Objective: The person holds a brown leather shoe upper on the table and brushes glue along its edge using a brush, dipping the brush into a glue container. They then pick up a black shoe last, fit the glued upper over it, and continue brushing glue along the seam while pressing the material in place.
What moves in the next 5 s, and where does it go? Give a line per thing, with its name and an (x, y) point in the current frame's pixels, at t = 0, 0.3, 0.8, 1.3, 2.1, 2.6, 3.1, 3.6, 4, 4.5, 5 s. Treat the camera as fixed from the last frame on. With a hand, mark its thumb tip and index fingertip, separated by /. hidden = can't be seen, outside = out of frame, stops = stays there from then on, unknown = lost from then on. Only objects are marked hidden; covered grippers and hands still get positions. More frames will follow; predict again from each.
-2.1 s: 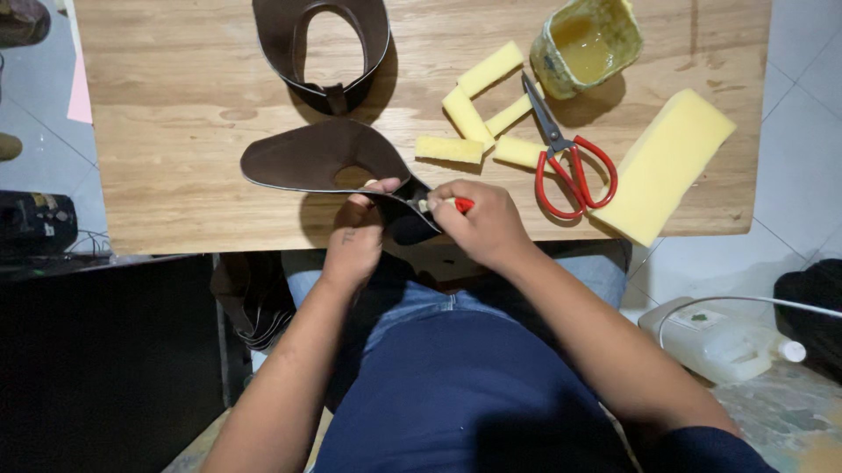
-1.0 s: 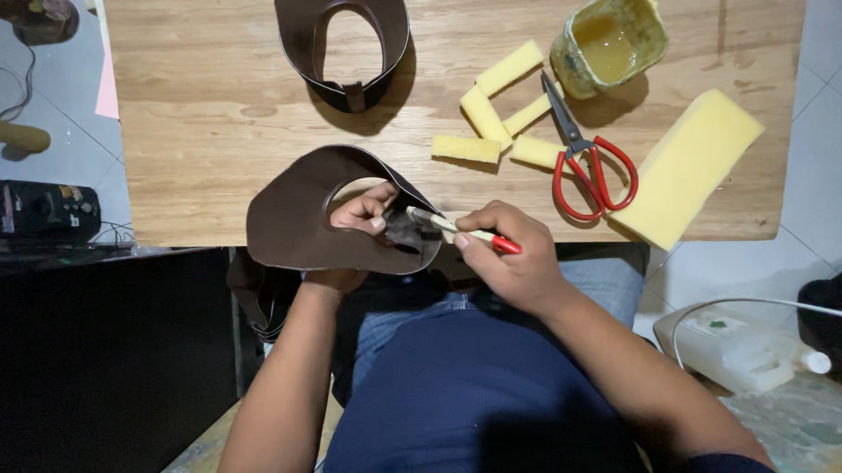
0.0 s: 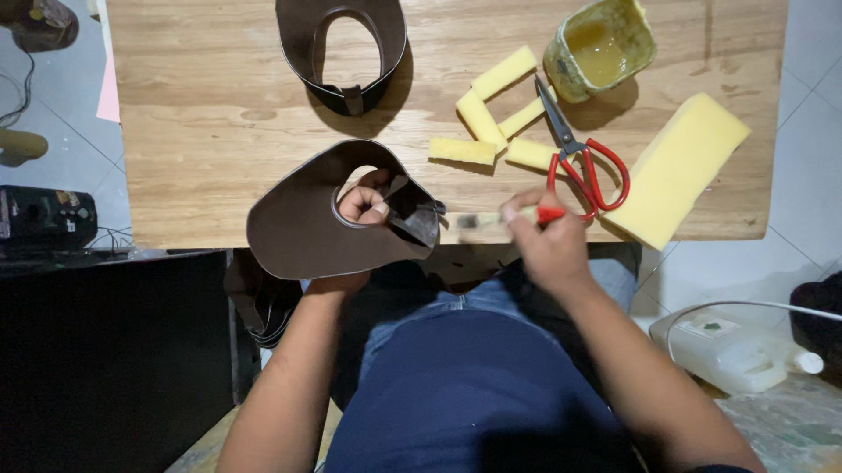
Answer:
brown leather shoe upper: (329, 214) (333, 207) (341, 212) (349, 201) (326, 207) (218, 72) outside outside outside outside hidden
brown leather shoe upper: (342, 50) (342, 50) (342, 50) (342, 50) (342, 50) (342, 50) (342, 50) (342, 50) outside (325, 126) (374, 157)
red-tipped glue brush: (507, 217) (521, 201) (536, 177) stops
left hand: (386, 206)/(384, 212) (384, 209)/(384, 215) (402, 217)/(400, 220) (411, 212)/(411, 211) (373, 213)/(381, 217) (305, 162)/(300, 168) (306, 137)/(298, 144) (302, 133)/(295, 139) (306, 136)/(296, 143) (291, 148)/(308, 142) (315, 199)/(337, 190)
right hand: (512, 215)/(512, 214) (517, 192)/(535, 175) (534, 402)/(514, 354) (802, 297)/(833, 224) (458, 238)/(459, 233) (331, 91)/(334, 100) outside outside (330, 97)/(341, 78) (408, 202)/(388, 193) (444, 230)/(449, 223)

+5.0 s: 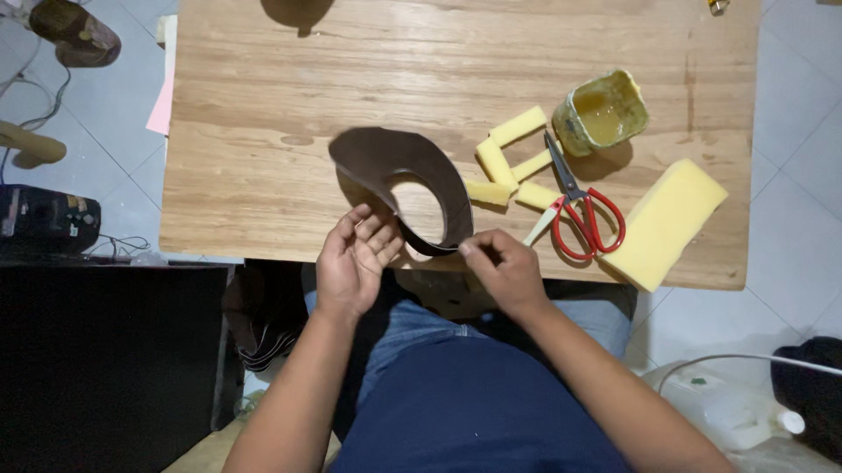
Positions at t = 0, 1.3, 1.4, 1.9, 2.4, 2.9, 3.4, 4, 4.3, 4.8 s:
brown leather shoe upper: (405, 181) (384, 284) (381, 285) (387, 269) (383, 266) (384, 259) (389, 268) (388, 260) (394, 231) (390, 222)
red-tipped glue brush: (543, 222) (543, 222) (543, 222) (528, 233) (637, 103) (624, 145) (484, 236) (492, 237) (645, 108) (673, 117)
left hand: (349, 213)/(369, 207) (462, 248)/(444, 252) (451, 253)/(448, 252) (425, 233)/(436, 219) (424, 232)/(435, 218) (422, 232)/(436, 208) (426, 235)/(439, 205) (427, 226)/(438, 202) (441, 235)/(455, 213) (442, 232)/(457, 201)
right hand: (464, 251)/(468, 245) (481, 241)/(477, 248) (495, 230)/(492, 237) (516, 226)/(554, 203) (633, 102)/(640, 94) (627, 139)/(622, 142) (489, 241)/(485, 232) (500, 234)/(493, 227) (652, 115)/(651, 115) (660, 119)/(659, 110)

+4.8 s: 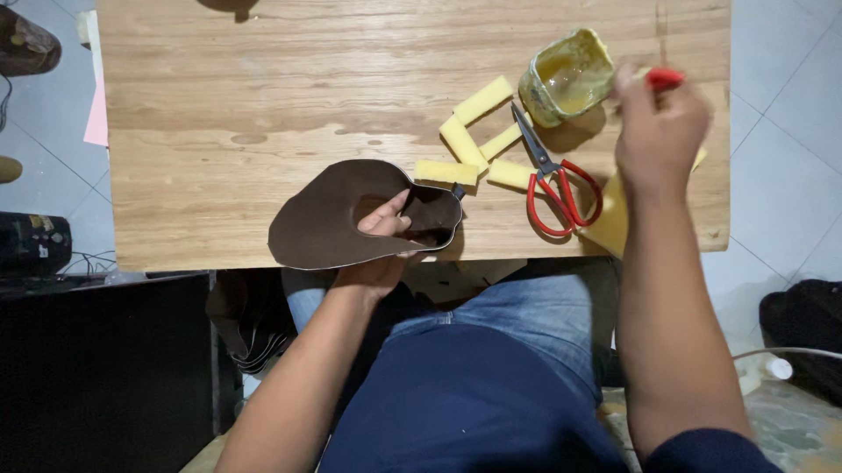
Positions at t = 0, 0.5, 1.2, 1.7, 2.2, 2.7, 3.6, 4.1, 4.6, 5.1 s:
brown leather shoe upper: (355, 217) (353, 217) (352, 220) (360, 232) (368, 253) (360, 251) (355, 255) (368, 259) (410, 259) (421, 246)
red-tipped glue brush: (638, 79) (463, 205) (444, 209) (457, 208) (449, 213) (451, 208) (442, 214) (454, 222) (511, 224) (528, 235)
left hand: (408, 225)/(421, 189) (406, 225)/(418, 189) (405, 227)/(413, 190) (413, 234)/(420, 190) (411, 225)/(402, 184) (396, 213)/(396, 209) (388, 206)/(396, 209) (401, 217)/(410, 205) (455, 236)/(454, 209) (478, 242)/(474, 217)
right hand: (621, 83)/(621, 73) (469, 201)/(465, 195) (450, 218)/(452, 206) (462, 205)/(459, 199) (460, 224)/(457, 210) (459, 211)/(457, 201) (450, 221)/(450, 209) (456, 225)/(455, 214) (512, 225)/(513, 216) (524, 232)/(524, 230)

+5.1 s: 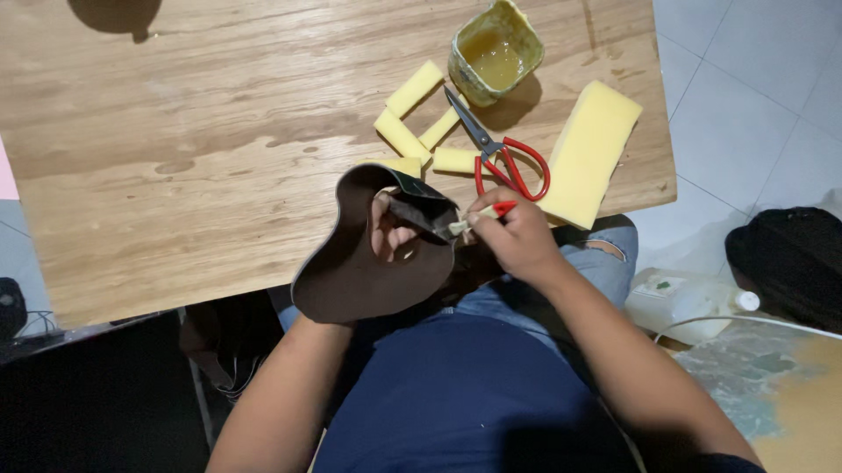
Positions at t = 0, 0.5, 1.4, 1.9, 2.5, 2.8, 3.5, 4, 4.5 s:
brown leather shoe upper: (368, 250) (363, 231) (371, 231) (360, 228) (348, 177) (358, 175) (360, 184) stops
red-tipped glue brush: (476, 219) (542, 81) (458, 205) (448, 219) (450, 221) (441, 201) (523, 77) (527, 98) (449, 217)
left hand: (426, 235)/(418, 211) (420, 219)/(404, 207) (416, 217)/(405, 207) (399, 208)/(395, 209) (399, 191)/(395, 194) (406, 184)/(400, 181) (395, 177)/(389, 177) (390, 176)/(384, 177) (403, 192)/(395, 188)
right hand: (474, 217)/(474, 214) (541, 96)/(549, 80) (452, 214)/(456, 201) (445, 232)/(444, 217) (452, 240)/(445, 226) (449, 233)/(445, 219) (517, 89)/(532, 75) (520, 109)/(525, 102) (452, 232)/(447, 215)

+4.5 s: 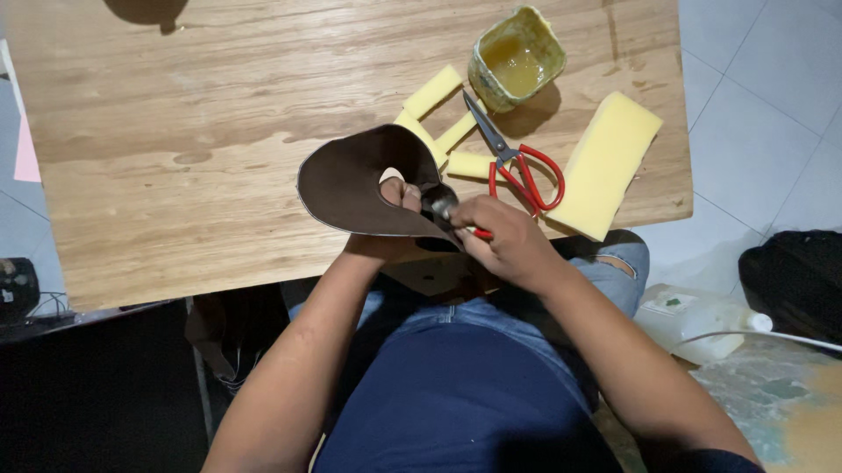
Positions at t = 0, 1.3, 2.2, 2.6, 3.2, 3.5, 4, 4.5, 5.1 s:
brown leather shoe upper: (368, 185) (360, 237) (352, 231) (355, 240) (345, 257) (347, 254) (341, 233) (325, 167) (340, 160)
red-tipped glue brush: (462, 222) (475, 220) (464, 219) (444, 223) (458, 218) (455, 229) (447, 218) (434, 215) (460, 196)
left hand: (416, 195)/(409, 190) (413, 205)/(417, 187) (394, 195)/(411, 210) (414, 222)/(400, 231) (395, 236)/(401, 205) (395, 231)/(405, 211) (387, 216)/(394, 206) (373, 190)/(367, 201) (388, 183)/(377, 195)
right hand: (464, 238)/(460, 221) (467, 226)/(465, 217) (457, 221)/(460, 209) (434, 229)/(437, 213) (448, 223)/(452, 215) (449, 231)/(449, 226) (443, 228)/(445, 218) (437, 232)/(428, 220) (455, 213)/(452, 204)

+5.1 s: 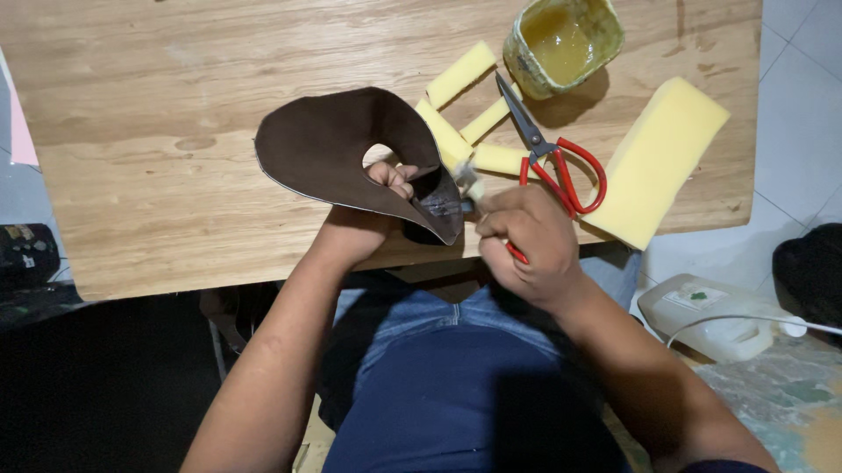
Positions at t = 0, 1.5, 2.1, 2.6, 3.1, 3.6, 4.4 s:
brown leather shoe upper: (355, 158) (346, 256) (368, 259) (394, 233) (391, 242) (378, 251) (388, 245)
red-tipped glue brush: (491, 213) (457, 230) (446, 229) (462, 220) (437, 235) (439, 259) (430, 241)
left hand: (407, 185)/(395, 197) (393, 280)/(406, 299) (396, 225)/(396, 228) (388, 199)/(407, 194) (386, 204)/(389, 203) (394, 212)/(392, 205) (411, 217)/(400, 212)
right hand: (484, 230)/(482, 223) (450, 238)/(458, 228) (442, 240)/(443, 226) (458, 227)/(462, 215) (440, 251)/(435, 238) (445, 273)/(440, 262) (437, 232)/(432, 226)

